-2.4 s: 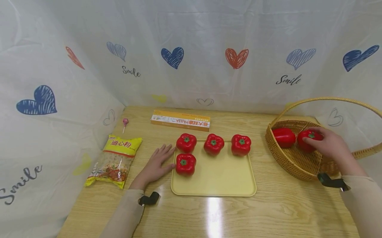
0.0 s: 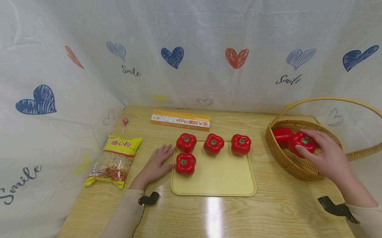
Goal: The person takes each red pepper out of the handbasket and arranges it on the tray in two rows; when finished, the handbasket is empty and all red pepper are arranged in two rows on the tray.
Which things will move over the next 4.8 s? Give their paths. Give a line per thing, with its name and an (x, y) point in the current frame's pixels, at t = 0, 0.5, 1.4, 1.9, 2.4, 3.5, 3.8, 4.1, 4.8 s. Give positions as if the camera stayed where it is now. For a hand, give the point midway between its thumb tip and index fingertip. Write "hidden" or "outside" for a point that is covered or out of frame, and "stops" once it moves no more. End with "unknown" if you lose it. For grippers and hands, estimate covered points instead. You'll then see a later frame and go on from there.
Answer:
red bell pepper: (302, 144) (296, 147) (277, 153) (270, 155) (261, 158) (234, 165) (229, 165) (222, 166) (216, 165)
right hand: (300, 140) (294, 144) (273, 153) (265, 156) (256, 159) (229, 165) (224, 166) (218, 166) (211, 167)

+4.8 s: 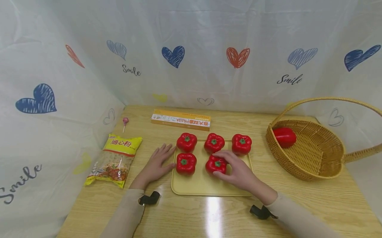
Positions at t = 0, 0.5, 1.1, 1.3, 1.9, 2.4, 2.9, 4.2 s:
right hand: (211, 166) (210, 167) (210, 166) (211, 166) (215, 166) (219, 166) (226, 165) (255, 153)

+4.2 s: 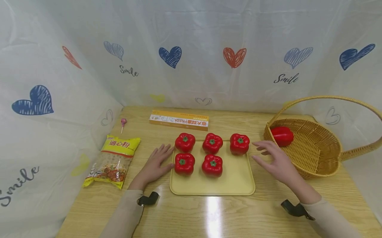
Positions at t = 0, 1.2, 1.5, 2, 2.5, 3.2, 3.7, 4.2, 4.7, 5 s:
right hand: (253, 152) (283, 134) (287, 131) (290, 129) (285, 132) (284, 134) (285, 134) stops

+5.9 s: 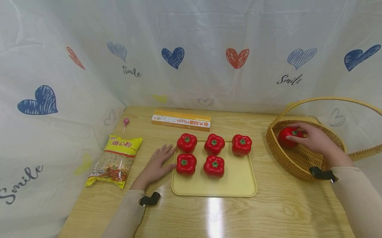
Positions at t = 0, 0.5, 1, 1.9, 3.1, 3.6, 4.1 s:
red bell pepper: (290, 137) (292, 137) (294, 138) (293, 140) (289, 146) (283, 151) (276, 157)
right hand: (288, 132) (289, 133) (290, 134) (290, 137) (285, 144) (278, 150) (271, 156)

